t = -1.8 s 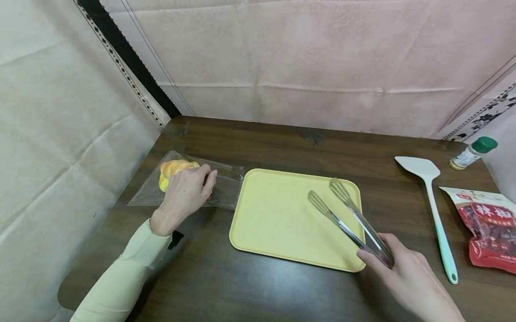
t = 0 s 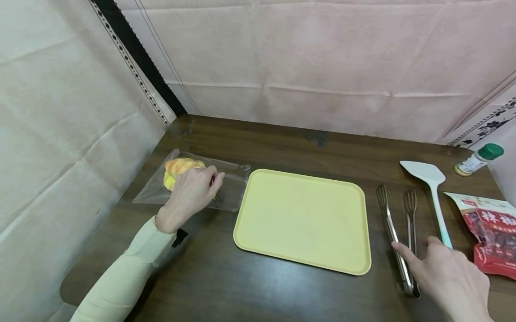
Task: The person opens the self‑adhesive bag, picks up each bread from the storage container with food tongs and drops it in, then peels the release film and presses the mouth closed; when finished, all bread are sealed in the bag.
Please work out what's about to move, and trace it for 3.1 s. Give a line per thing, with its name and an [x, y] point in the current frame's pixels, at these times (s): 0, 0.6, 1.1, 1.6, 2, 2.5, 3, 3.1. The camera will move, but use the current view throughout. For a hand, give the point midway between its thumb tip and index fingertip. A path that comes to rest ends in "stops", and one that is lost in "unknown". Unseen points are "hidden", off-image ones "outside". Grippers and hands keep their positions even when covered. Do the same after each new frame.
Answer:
left hand: [214, 181] [214, 180] [213, 180] [214, 180] [219, 155] [235, 166] [232, 159] [228, 154]
right hand: [403, 247] [268, 215] [219, 211] [215, 207] stops

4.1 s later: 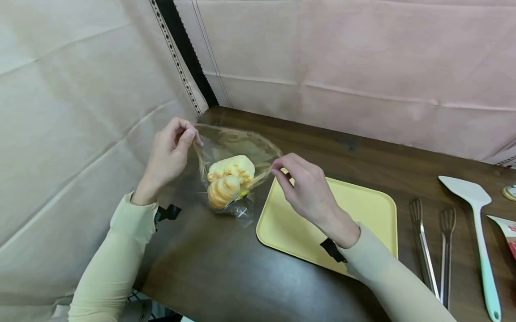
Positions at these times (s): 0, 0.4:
left hand: [193, 132] [180, 131]

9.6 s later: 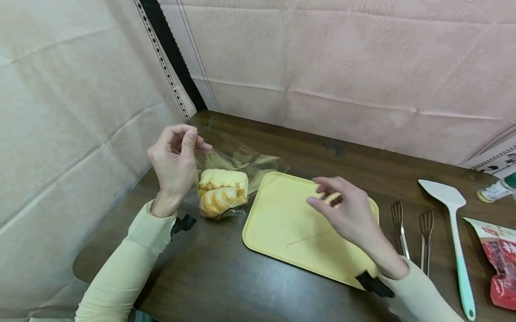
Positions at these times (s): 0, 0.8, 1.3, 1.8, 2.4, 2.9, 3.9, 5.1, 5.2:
clear self-adhesive bag of bread: [226, 179] [225, 180] [226, 178] [225, 179] [225, 181] [224, 183] [226, 186] stops
left hand: [195, 130] [202, 138] [192, 132] [187, 136] [181, 148] [181, 151] [188, 153] [192, 158] [190, 158]
right hand: [309, 190] [269, 168] [269, 161] [268, 162] [270, 162] [272, 161] [247, 170] [252, 177] [257, 177]

